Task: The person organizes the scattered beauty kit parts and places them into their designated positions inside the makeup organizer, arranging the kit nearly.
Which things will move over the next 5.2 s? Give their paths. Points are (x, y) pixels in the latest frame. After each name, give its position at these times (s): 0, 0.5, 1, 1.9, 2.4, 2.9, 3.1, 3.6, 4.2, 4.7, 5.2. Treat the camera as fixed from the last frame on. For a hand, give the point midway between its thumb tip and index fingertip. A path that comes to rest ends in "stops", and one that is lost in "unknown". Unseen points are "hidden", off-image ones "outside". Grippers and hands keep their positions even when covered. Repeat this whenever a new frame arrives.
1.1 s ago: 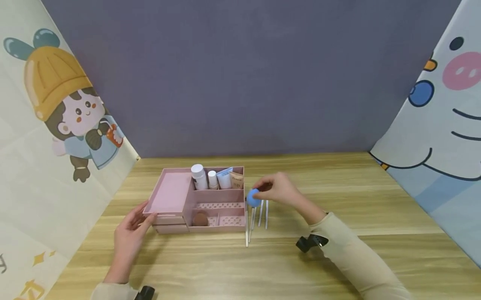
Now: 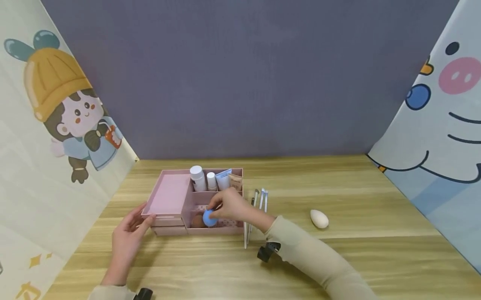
cream makeup sponge: (319, 219) (319, 219) (319, 219) (319, 219) (319, 219) (319, 219) (319, 219) (319, 219) (321, 219) (313, 214) (292, 207)
right hand: (209, 216) (210, 219) (215, 221) (225, 208) (246, 197) (281, 196) (294, 199) (313, 207) (319, 217) (312, 211) (291, 203)

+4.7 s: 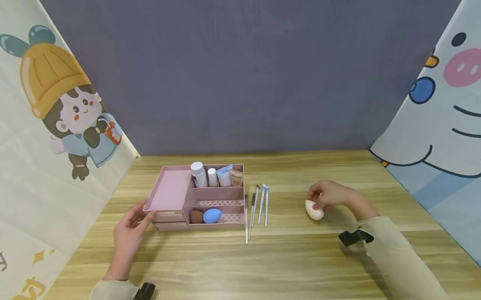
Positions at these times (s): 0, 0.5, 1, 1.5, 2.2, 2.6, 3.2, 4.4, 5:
cream makeup sponge: (314, 210) (293, 204) (273, 199) (255, 198) (237, 208) (235, 213) stops
right hand: (314, 207) (292, 200) (274, 197) (257, 196) (241, 208) (239, 213) (240, 213) (250, 202) (270, 200)

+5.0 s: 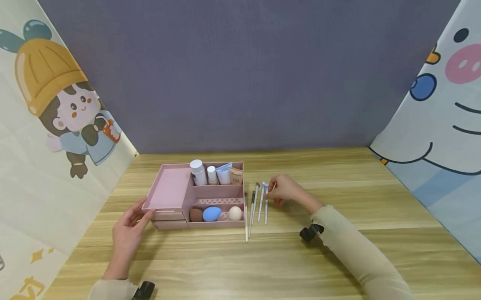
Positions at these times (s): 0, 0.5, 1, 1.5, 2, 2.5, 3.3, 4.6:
white makeup brush with pale blue tip: (266, 205) (267, 204) (274, 204) (273, 201) (270, 192) (262, 184) (229, 183) (164, 185)
right hand: (270, 198) (271, 202) (275, 202) (273, 197) (269, 188) (260, 179) (226, 179) (161, 178)

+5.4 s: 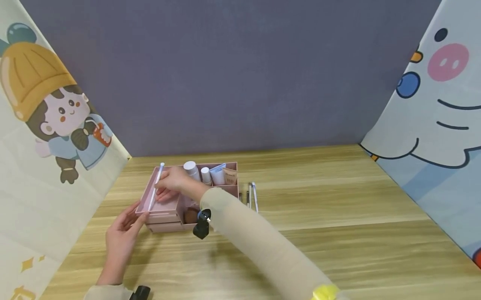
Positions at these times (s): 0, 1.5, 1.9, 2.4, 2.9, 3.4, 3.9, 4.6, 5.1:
right hand: (153, 188) (183, 186) (214, 188) (256, 189) (261, 198) (258, 200) (262, 202) (260, 198) (258, 189)

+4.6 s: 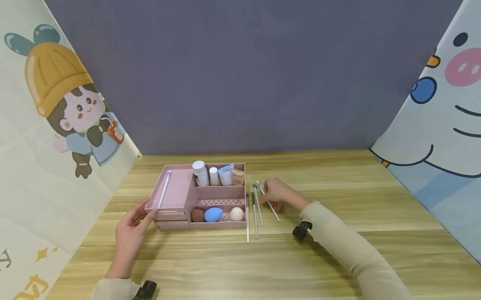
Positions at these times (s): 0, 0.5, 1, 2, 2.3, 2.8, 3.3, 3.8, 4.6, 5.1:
white makeup brush with pale blue tip: (268, 201) (266, 192) (264, 187) (248, 173) (239, 172) (224, 175) (208, 179) (192, 181) (174, 181) (171, 187)
right hand: (267, 200) (265, 191) (263, 185) (246, 170) (237, 168) (222, 171) (205, 175) (190, 178) (171, 179) (170, 181)

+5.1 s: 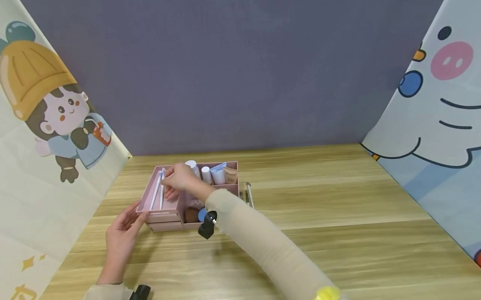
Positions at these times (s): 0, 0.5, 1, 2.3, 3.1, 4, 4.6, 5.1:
right hand: (161, 182) (161, 182) (161, 184) (203, 182) (235, 183) (252, 192) (253, 197) (257, 199)

